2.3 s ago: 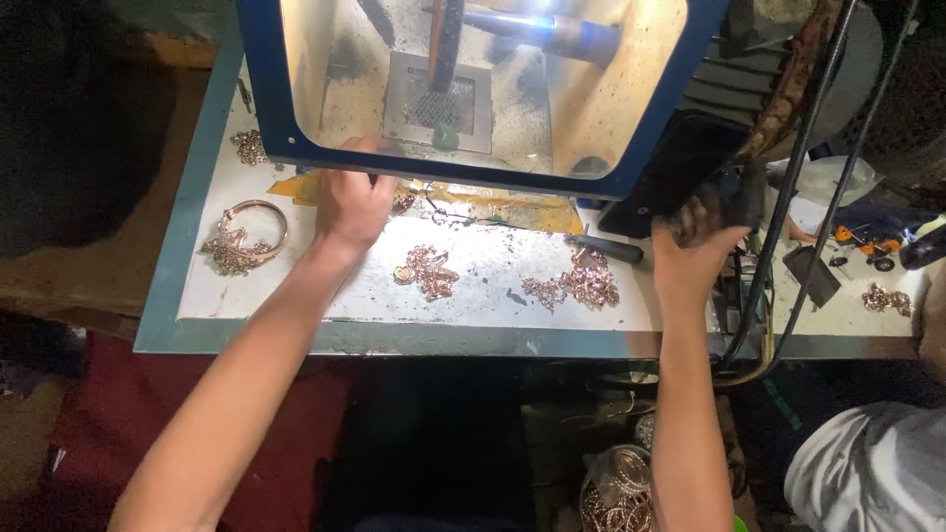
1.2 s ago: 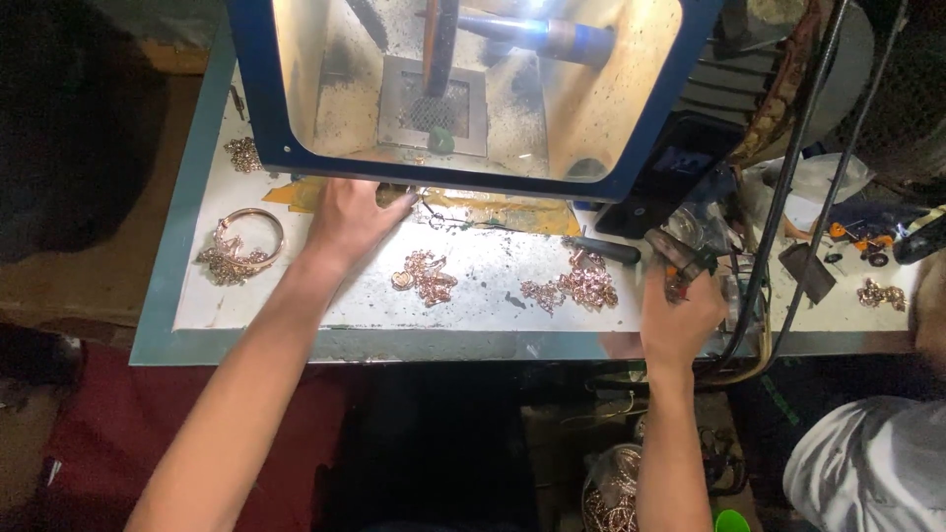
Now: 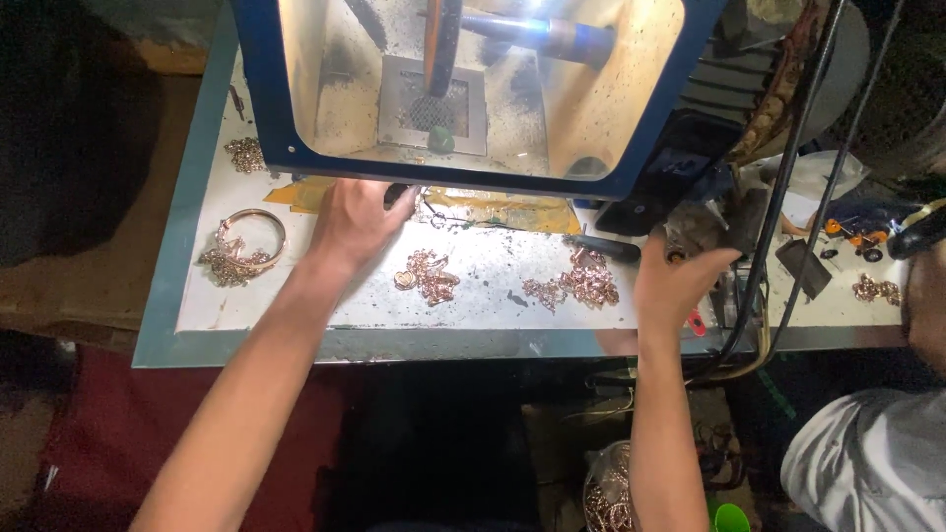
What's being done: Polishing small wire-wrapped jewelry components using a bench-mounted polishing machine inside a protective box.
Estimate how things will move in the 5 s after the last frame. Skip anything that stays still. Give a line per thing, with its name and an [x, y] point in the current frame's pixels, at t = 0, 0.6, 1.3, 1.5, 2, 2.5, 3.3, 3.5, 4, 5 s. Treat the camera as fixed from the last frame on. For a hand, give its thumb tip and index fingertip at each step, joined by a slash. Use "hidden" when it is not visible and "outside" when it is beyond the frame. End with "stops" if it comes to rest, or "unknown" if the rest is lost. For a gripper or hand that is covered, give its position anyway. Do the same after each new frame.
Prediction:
right hand: [660, 247]/[734, 246] [615, 170]/[720, 195] [615, 180]/[718, 207] [615, 183]/[719, 204] [614, 177]/[713, 197] [616, 177]/[711, 201] [608, 203]/[715, 212] [605, 213]/[718, 227] [623, 227]/[718, 250] [448, 154]/[456, 115]

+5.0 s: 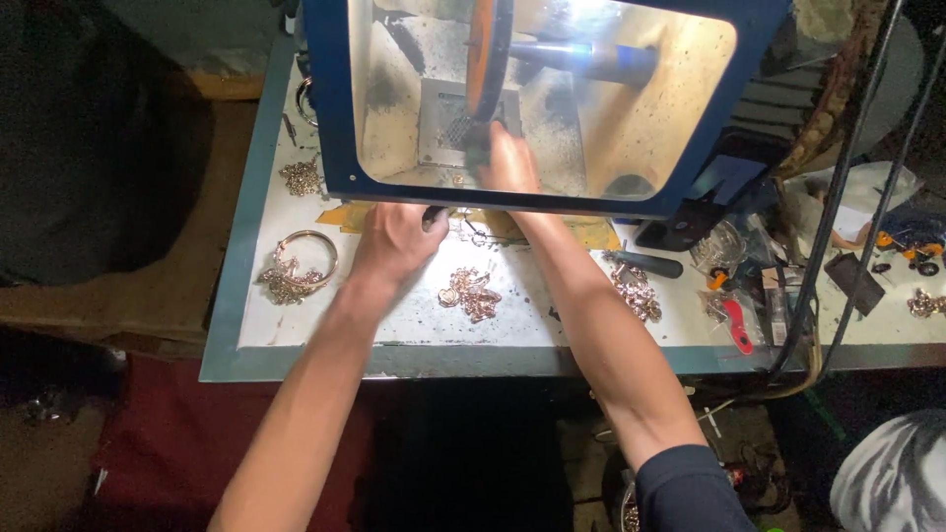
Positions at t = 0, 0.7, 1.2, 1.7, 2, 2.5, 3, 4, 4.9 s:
rose-gold chain bracelet: [449, 214] [444, 180] [445, 176] [478, 154] [488, 157] [495, 180] [490, 175] [481, 169] [479, 147]
green polishing compound lump: [476, 154] [474, 132] [496, 122] [474, 123] [461, 124] stops
left hand: [446, 224]/[437, 223] [432, 193]/[429, 191] [428, 189]/[432, 182] [478, 148]/[467, 119] [474, 161]/[471, 125] [472, 201]/[478, 174] [469, 181]/[472, 159] [481, 177]/[481, 135] [470, 152]/[469, 140]
right hand: [482, 171]/[491, 132] [461, 138]/[508, 111] [478, 127]/[527, 100] [462, 147]/[502, 110] [497, 165]/[505, 116] [509, 175]/[491, 148] [500, 162]/[498, 144] [475, 176]/[485, 128] [484, 153]/[501, 117]

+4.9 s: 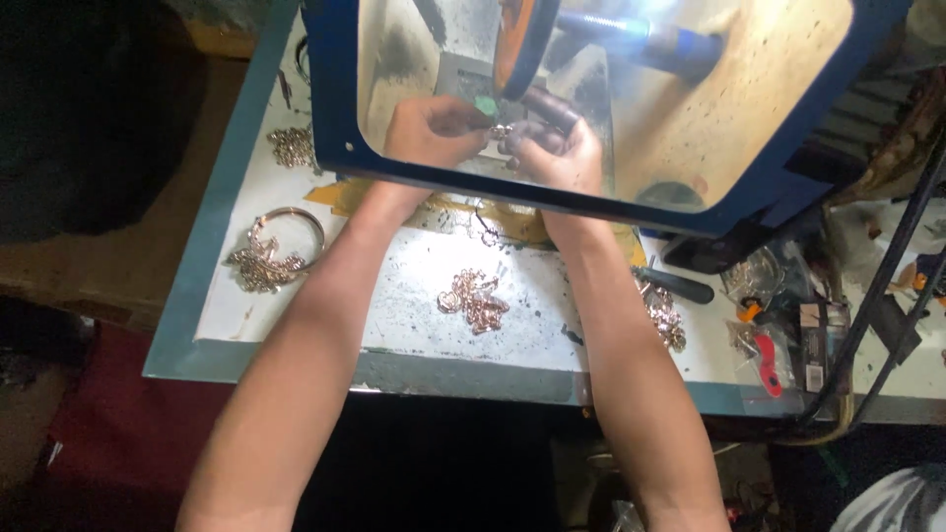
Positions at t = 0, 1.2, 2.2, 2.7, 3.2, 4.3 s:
rose-gold chain bracelet: [501, 132] [496, 105] [497, 106] [494, 93] [493, 106] [503, 100]
left hand: [490, 135]/[490, 122] [496, 90]/[483, 82] [490, 97]/[466, 91] [484, 85]/[461, 77] [493, 107]/[481, 94] [486, 102]/[482, 80]
right hand: [508, 138]/[530, 98] [501, 106]/[532, 84] [497, 121]/[499, 119] [494, 108]/[497, 110] [482, 123]/[488, 138] [499, 114]/[490, 105]

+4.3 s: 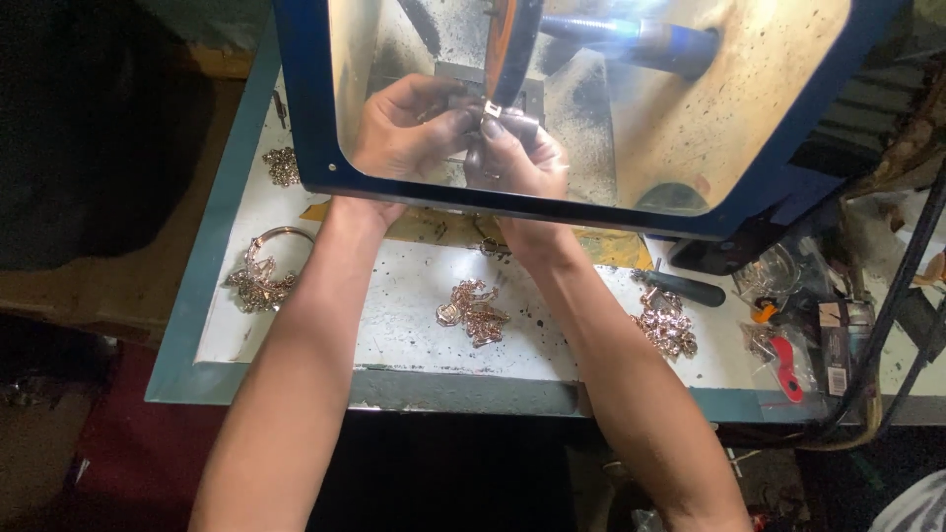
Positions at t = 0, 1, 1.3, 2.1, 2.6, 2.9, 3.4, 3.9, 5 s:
rose-gold chain bracelet: [491, 112] [484, 122] [494, 119] [491, 122] [494, 122] [492, 118] [488, 114] [482, 121] [505, 130]
left hand: [473, 115]/[468, 93] [476, 112]/[468, 93] [482, 112]/[479, 95] [475, 108]/[474, 93] [475, 108]/[475, 93] [472, 103]/[470, 89] [470, 103]/[466, 88] [480, 122]/[470, 105] [484, 134]/[484, 123]
right hand: [487, 126]/[478, 118] [475, 142]/[479, 122] [487, 131]/[487, 119] [486, 135]/[476, 118] [488, 135]/[486, 123] [487, 121]/[482, 117] [487, 120]/[484, 120] [489, 145]/[482, 139] [508, 136]/[503, 151]

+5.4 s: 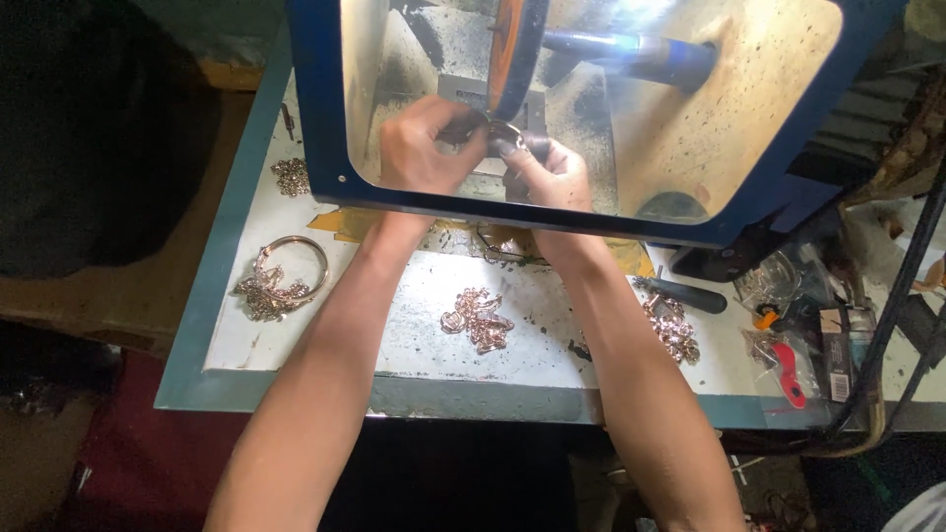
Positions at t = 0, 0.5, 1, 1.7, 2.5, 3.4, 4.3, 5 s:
left hand: [485, 124]/[478, 116] [470, 113]/[473, 108] [454, 112]/[454, 107] [487, 120]/[475, 111] [480, 122]/[482, 111] [489, 139]/[500, 126] [503, 142]/[501, 121] [483, 136]/[485, 117]
right hand: [500, 141]/[504, 152] [495, 136]/[503, 150] [481, 139]/[488, 153] [500, 138]/[503, 146] [511, 159]/[510, 149] [494, 133]/[489, 128] [501, 129]/[504, 130] [499, 134]/[495, 127]

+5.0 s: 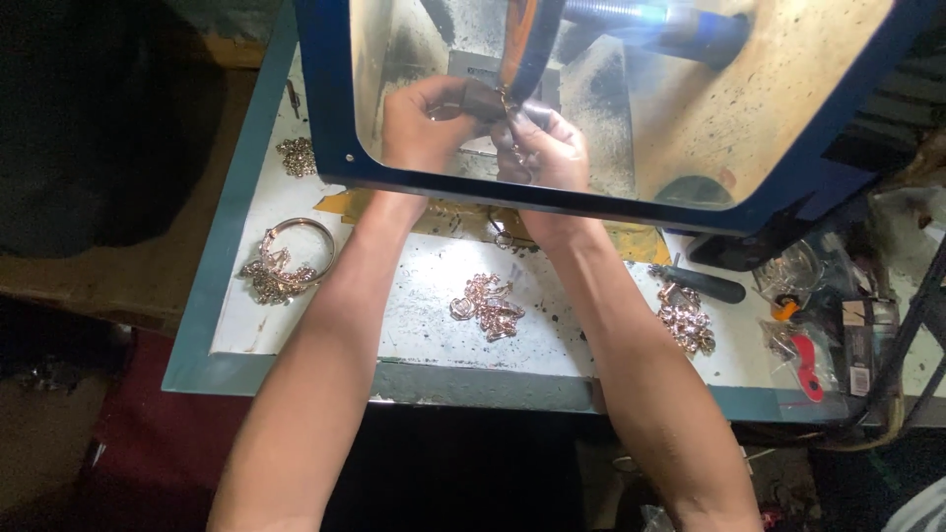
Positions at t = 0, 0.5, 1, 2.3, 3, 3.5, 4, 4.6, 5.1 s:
rose-gold chain bracelet: [507, 106] [516, 140] [515, 108] [514, 114] [515, 108] [514, 146] [509, 118] [499, 141] [510, 122]
left hand: [495, 116]/[497, 96] [506, 136]/[509, 108] [500, 102]/[490, 72] [489, 103]/[487, 74] [487, 104]/[484, 72] [500, 156]/[496, 140] [512, 138]/[509, 120] [487, 126]/[501, 119] [498, 124]/[492, 99]
right hand: [511, 114]/[507, 108] [513, 143]/[505, 131] [524, 115]/[521, 118] [531, 110]/[529, 120] [530, 104]/[527, 115] [533, 109]/[542, 112] [507, 118]/[530, 100] [513, 144]/[534, 94] [515, 129]/[549, 76]

